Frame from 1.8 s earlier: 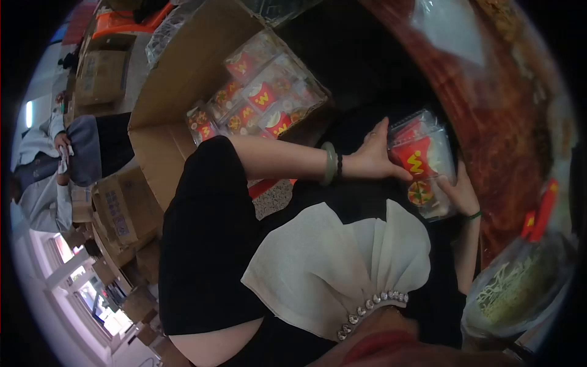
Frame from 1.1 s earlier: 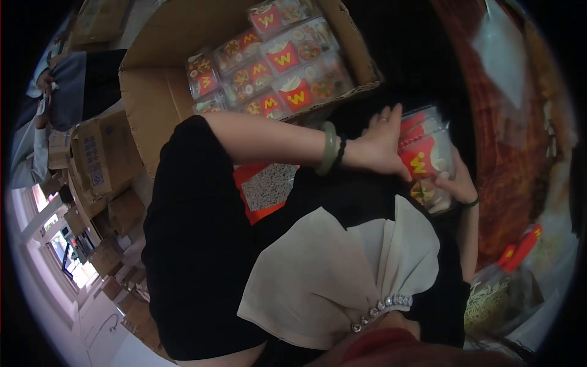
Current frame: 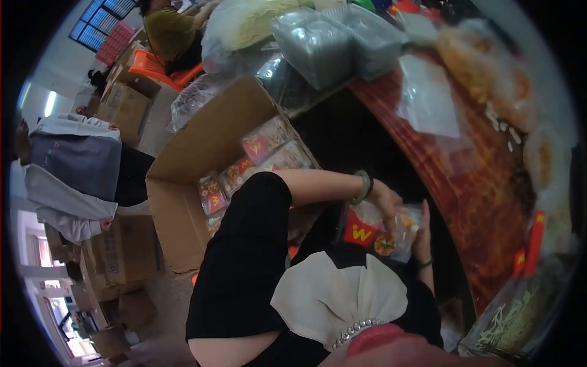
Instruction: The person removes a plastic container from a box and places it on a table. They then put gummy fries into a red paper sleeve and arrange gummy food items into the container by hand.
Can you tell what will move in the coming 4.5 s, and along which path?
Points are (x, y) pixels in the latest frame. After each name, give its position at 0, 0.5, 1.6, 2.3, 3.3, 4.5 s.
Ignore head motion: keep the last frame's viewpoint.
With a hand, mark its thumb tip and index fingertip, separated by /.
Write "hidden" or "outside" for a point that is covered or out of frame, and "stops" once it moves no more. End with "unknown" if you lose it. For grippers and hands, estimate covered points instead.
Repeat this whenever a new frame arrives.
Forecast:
stack of packaged gummy sets: (378, 229) (379, 227) (229, 200) (250, 224) hidden hidden
left hand: (391, 237)/(395, 211) (387, 237)/(395, 218) (229, 194)/(232, 187) (250, 220)/(250, 198) (282, 36)/(268, 35) (284, 38)/(283, 37)
right hand: (418, 226)/(424, 201) (428, 228)/(415, 208) (421, 154)/(425, 138) (420, 156)/(423, 140) (291, 43)/(304, 35) (286, 40)/(293, 36)

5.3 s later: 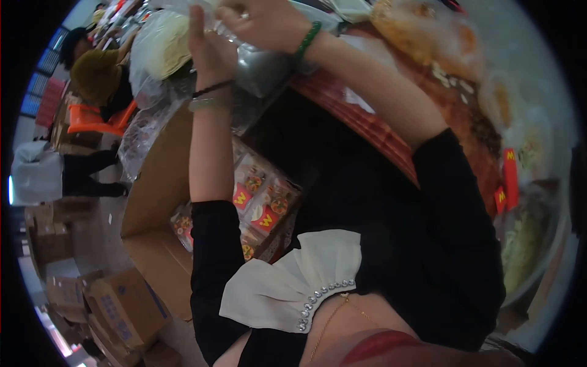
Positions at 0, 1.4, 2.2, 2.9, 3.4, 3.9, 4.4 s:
small stack of clear plastic trays: (225, 20) (438, 89) (435, 112) (452, 136) (454, 124) (444, 121) (422, 148)
clear molded plastic tray: hidden hidden (468, 120) (492, 133) (492, 133) hidden hidden
clear molded plastic tray: hidden hidden hidden hidden hidden (455, 134) (435, 115)
left hand: (194, 12)/(219, 0) (441, 89)/(445, 96) (437, 112)/(442, 110) (457, 137)/(459, 134) (456, 122)/(460, 125) (453, 142)/(437, 99) (421, 152)/(419, 126)
right hand: (258, 24)/(263, 14) (455, 112)/(448, 106) (466, 106)/(460, 105) (501, 165)/(497, 163) (480, 147)/(477, 143) (461, 150)/(457, 145) (447, 122)/(446, 122)

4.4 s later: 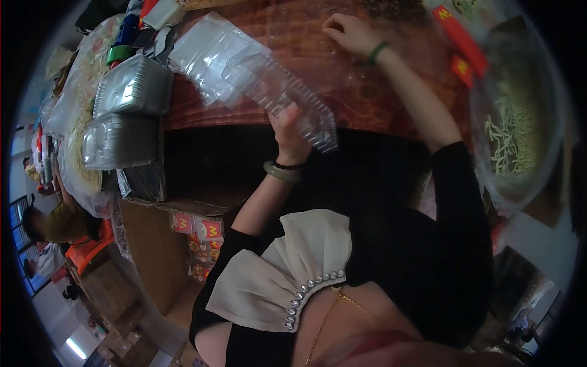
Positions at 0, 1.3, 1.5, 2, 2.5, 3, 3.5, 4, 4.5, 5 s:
small stack of clear plastic trays: (289, 99) (352, 48) (341, 65) (312, 63) (260, 49) (99, 127) (115, 135) (135, 90) stops
clear molded plastic tray: (303, 37) (313, 20) stops
clear molded plastic tray: hidden (368, 60) (407, 69) (407, 79) (387, 72) (393, 83) (399, 95) (405, 107) stops
red paper fry sleeve: (462, 70) (462, 70) (462, 70) (462, 70) (462, 70) (462, 70) (462, 70) (462, 70) (468, 67) (474, 73)
left hand: (284, 108)/(272, 75) (393, 71)/(344, 23) (385, 93)/(349, 36) (317, 53)/(333, 32) (216, 37)/(251, 8) (58, 147)/(56, 147) (98, 147)/(88, 149) (155, 15)/(113, 11) (460, 73)/(475, 52) (469, 83)/(481, 62)
right hand: (323, 33)/(326, 31) (386, 95)/(379, 89) (457, 83)/(452, 74) (441, 72)/(444, 68) (405, 84)/(408, 60) (104, 122)/(77, 127) (114, 160)/(99, 147) (328, 25)/outside (466, 79)/(467, 79) (481, 85)/(478, 86)

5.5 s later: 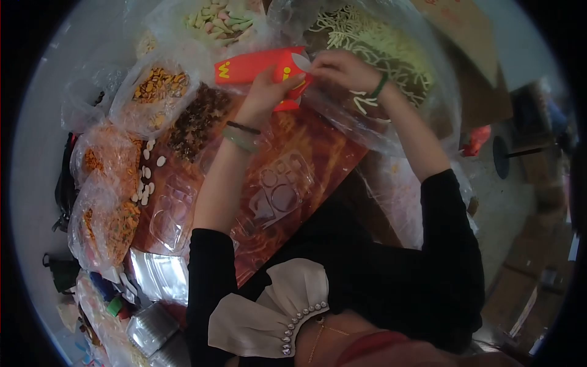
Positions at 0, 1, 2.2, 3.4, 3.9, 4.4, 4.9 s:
red paper fry sleeve: (293, 72) (319, 96) (351, 83) (349, 58) (347, 58) (343, 62) (332, 63)
left hand: (301, 75)/(287, 61) (324, 95)/(327, 87) (355, 83)/(355, 79) (358, 62)/(351, 54) (353, 60)/(349, 50) (350, 64)/(348, 55) (340, 66)/(334, 53)
right hand: (317, 75)/(313, 72) (366, 57)/(368, 44) (370, 60)/(368, 50) (366, 47)/(361, 37) (361, 56)/(355, 45) (357, 59)/(350, 48) (347, 57)/(338, 51)

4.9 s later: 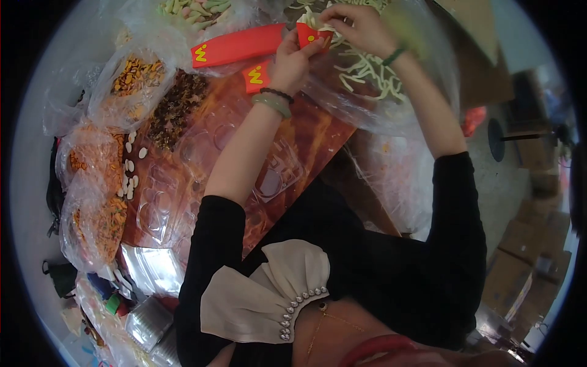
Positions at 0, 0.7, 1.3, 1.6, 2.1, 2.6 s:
red paper fry sleeve: (314, 38) (305, 55) (291, 57) (274, 67) (193, 133) (181, 142)
left hand: (321, 40)/(316, 28) (309, 55)/(307, 40) (299, 59)/(295, 43) (286, 70)/(282, 54) (207, 127)/(199, 109) (186, 147)/(178, 130)
right hand: (329, 30)/(320, 25) (323, 48)/(310, 42) (308, 45)/(297, 39) (281, 57)/(272, 50) (205, 110)/(197, 104) (199, 111)/(196, 107)

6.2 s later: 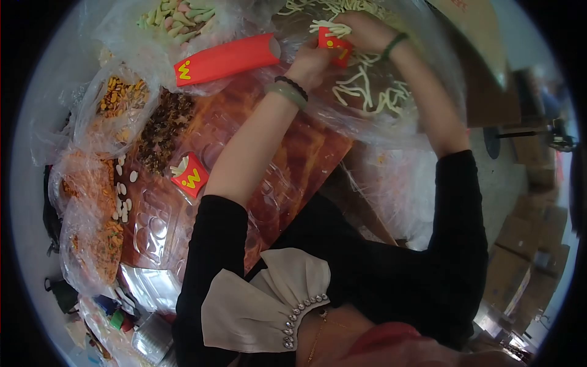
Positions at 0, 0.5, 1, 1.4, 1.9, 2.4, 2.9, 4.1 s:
red paper fry sleeve: (335, 48) (328, 48) (324, 52) (324, 53) (333, 61) (325, 59) (318, 72) (291, 95)
left hand: (343, 49)/(337, 41) (336, 50)/(329, 39) (329, 54)/(326, 42) (335, 58)/(330, 44) (337, 67)/(337, 50) (332, 63)/(329, 48) (326, 78)/(322, 61) (305, 101)/(298, 80)
right hand: (341, 36)/(335, 26) (336, 35)/(332, 33) (356, 13)/(358, 7) (335, 47)/(330, 42) (339, 14)/(338, 18) (346, 42)/(343, 38) (330, 63)/(324, 53) (304, 83)/(296, 72)

